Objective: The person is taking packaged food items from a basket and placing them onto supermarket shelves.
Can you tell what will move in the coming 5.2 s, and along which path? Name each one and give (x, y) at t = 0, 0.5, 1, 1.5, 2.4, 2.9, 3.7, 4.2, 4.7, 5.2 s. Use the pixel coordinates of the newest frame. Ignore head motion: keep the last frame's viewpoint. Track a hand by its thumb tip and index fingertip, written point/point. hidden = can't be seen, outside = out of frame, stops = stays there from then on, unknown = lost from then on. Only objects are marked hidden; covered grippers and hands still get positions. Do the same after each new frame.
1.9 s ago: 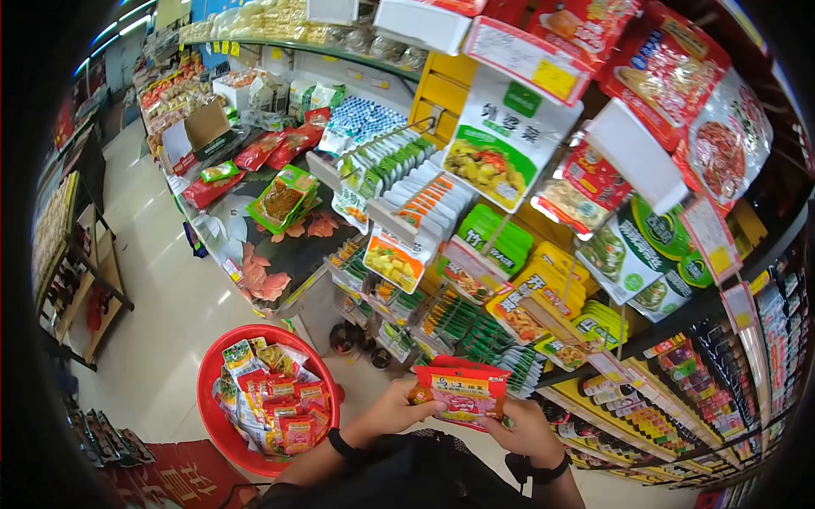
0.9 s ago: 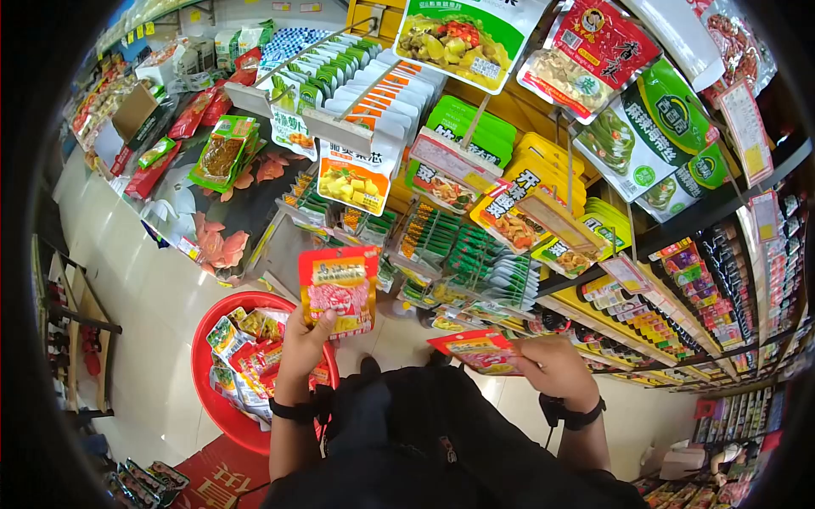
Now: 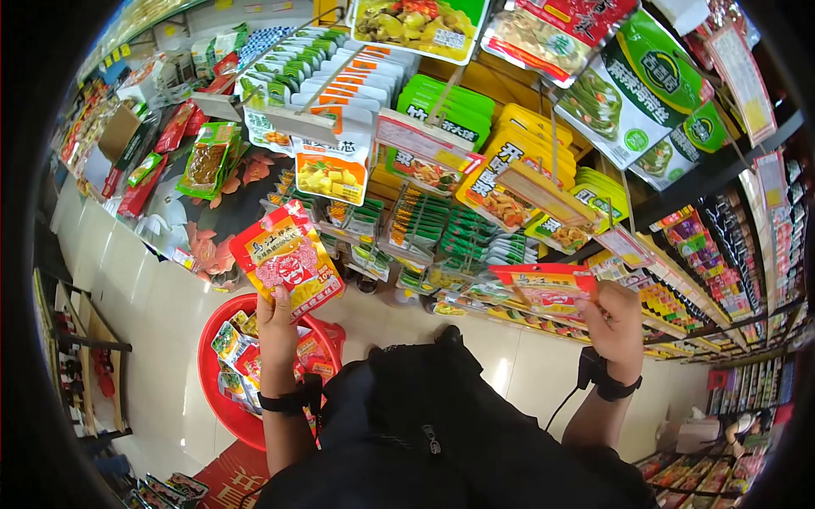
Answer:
red and yellow pickled mustard packet: (548, 289) (579, 281) (602, 292) (800, 258) hidden hidden hidden (745, 47) stops
red and yellow pickled mustard packet: (287, 261) (304, 256) (312, 261) (322, 261) (320, 268) (316, 272) (329, 267) (308, 275) (326, 268) (424, 245)
left hand: (277, 287)/(284, 274) (300, 280)/(298, 263) (310, 285)/(306, 264) (316, 289)/(314, 263) (309, 300)/(305, 276) (306, 295)/(302, 274) (324, 296)/(317, 268) (305, 303)/(298, 280) (320, 293)/(318, 273) (402, 269)/(410, 239)
right hand: (579, 302)/(591, 307) (607, 298)/(615, 298) (628, 305)/(636, 301) (799, 293)/(809, 268) unknown

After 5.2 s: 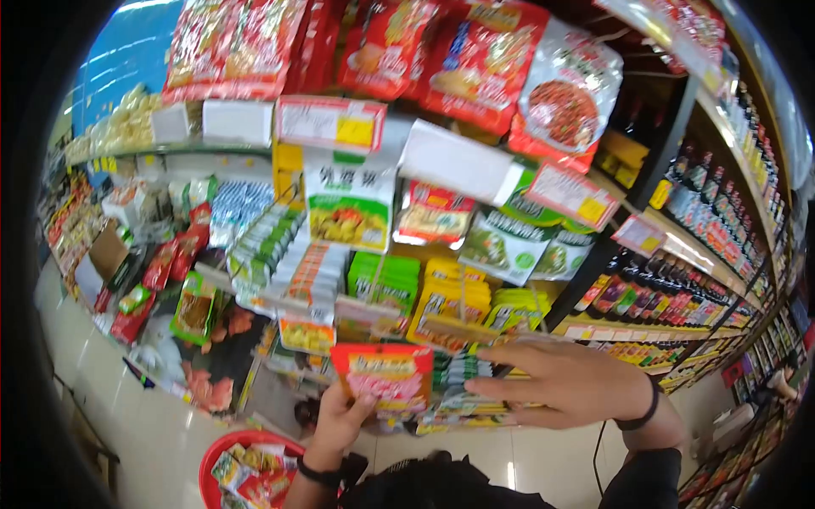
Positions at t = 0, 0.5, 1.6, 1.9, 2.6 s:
red and yellow pickled mustard packet: (383, 378) (423, 394) (527, 443) (641, 365) (682, 156)
left hand: (371, 396)/(373, 375) (409, 416)/(405, 391) (496, 476)/(489, 482) (487, 475)/(484, 473) (473, 494)/(473, 492)
right hand: (515, 418)/(477, 391) (452, 409)/(433, 390) (549, 444)/(546, 443) (654, 377)/(658, 367) (715, 171)/(709, 131)

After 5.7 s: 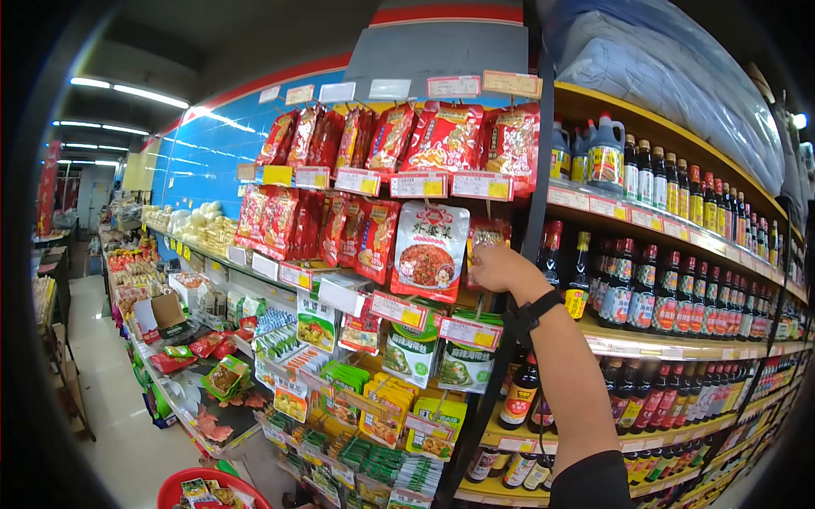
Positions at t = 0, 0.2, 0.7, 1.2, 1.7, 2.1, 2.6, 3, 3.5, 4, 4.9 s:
red and yellow pickled mustard packet: hidden hidden hidden hidden hidden hidden hidden hidden hidden (266, 505) (352, 475)
left hand: outside outside outside outside outside outside outside outside outside outside (313, 497)/(324, 499)
right hand: (472, 267)/(477, 255) (473, 291)/(470, 269) (452, 376)/(435, 334) (421, 493)/(412, 479) (394, 503)/(384, 488) (361, 494)/(361, 482) (359, 494)/(359, 483) (351, 493)/(357, 485) (346, 498)/(348, 487) (327, 500)/(324, 486) (369, 488)/(358, 476)

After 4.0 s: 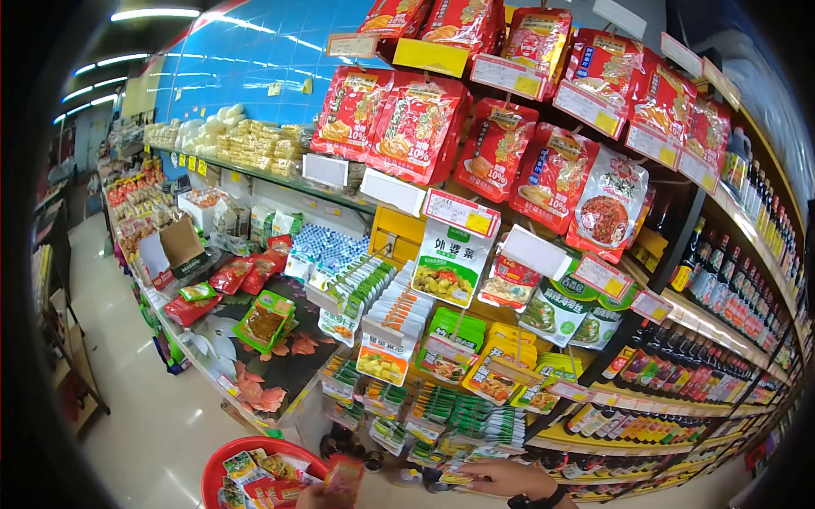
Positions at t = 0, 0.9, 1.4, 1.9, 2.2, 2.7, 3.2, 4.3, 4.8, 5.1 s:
red and yellow pickled mustard packet: (343, 482) (505, 457) (711, 301) (693, 256) (680, 230) (654, 219) (632, 218) hidden hidden hidden
left hand: (324, 496)/(324, 491) (462, 492)/(466, 488) (449, 501)/(455, 494) unknown
right hand: (469, 488)/(455, 470) (531, 470)/(523, 461) (719, 324)/(725, 301) unknown

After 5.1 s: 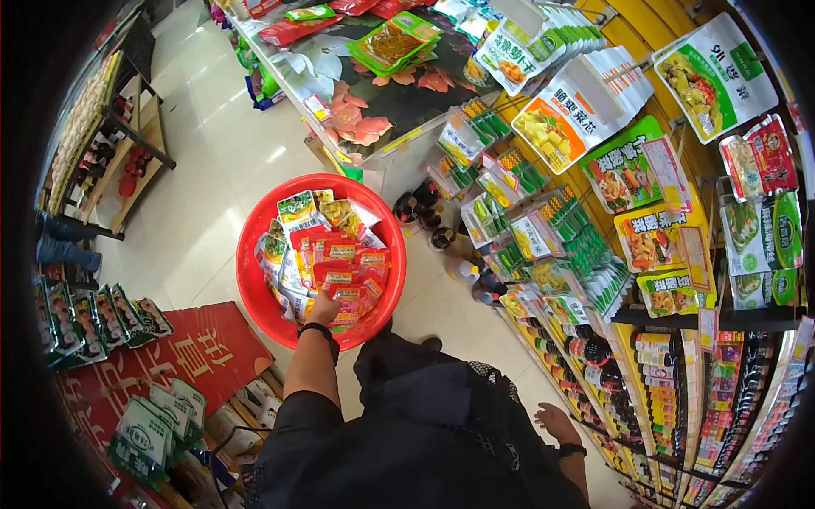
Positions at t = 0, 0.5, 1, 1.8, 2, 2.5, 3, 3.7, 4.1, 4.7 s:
red and yellow pickled mustard packet: hidden (346, 300) (360, 298) (535, 299) (557, 315) (590, 335) (610, 347) (613, 362) (738, 386) hidden
left hand: (339, 301)/(330, 293) (354, 319)/(355, 313) (350, 300)/(353, 297) (497, 291)/(492, 292) (517, 309)/(510, 309) (547, 341)/(541, 342) (565, 353)/(561, 353) (564, 362)/(563, 361) (542, 343)/(543, 343) (544, 363)/(543, 363)
right hand: (539, 414)/(538, 406) (533, 415)/(532, 406) (532, 406)/(532, 396) (546, 347)/(546, 323) (562, 344)/(559, 328) (601, 358)/(614, 329) (619, 373)/(656, 336) (620, 383)/(639, 351) (726, 413)/(750, 393) unknown

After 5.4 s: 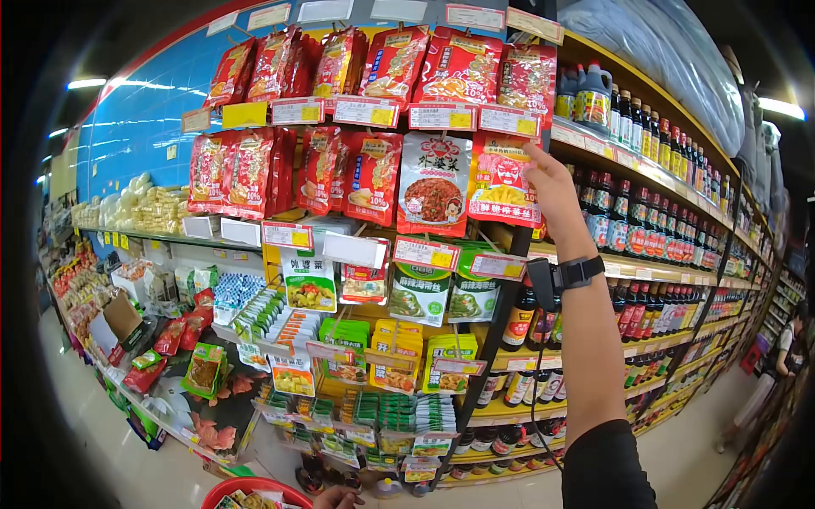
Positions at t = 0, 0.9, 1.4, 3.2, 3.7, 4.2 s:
red and yellow pickled mustard packet: (506, 181) (490, 182) stops
left hand: (352, 496)/(358, 494) outside/(353, 508) outside/(364, 508) (417, 490)/(417, 486) (356, 505)/(356, 504) outside
right hand: (525, 171)/(523, 147) (510, 182)/(505, 169) (495, 175)/(493, 165) (511, 459)/(489, 451) (510, 454)/(495, 441) (487, 457)/(473, 442)

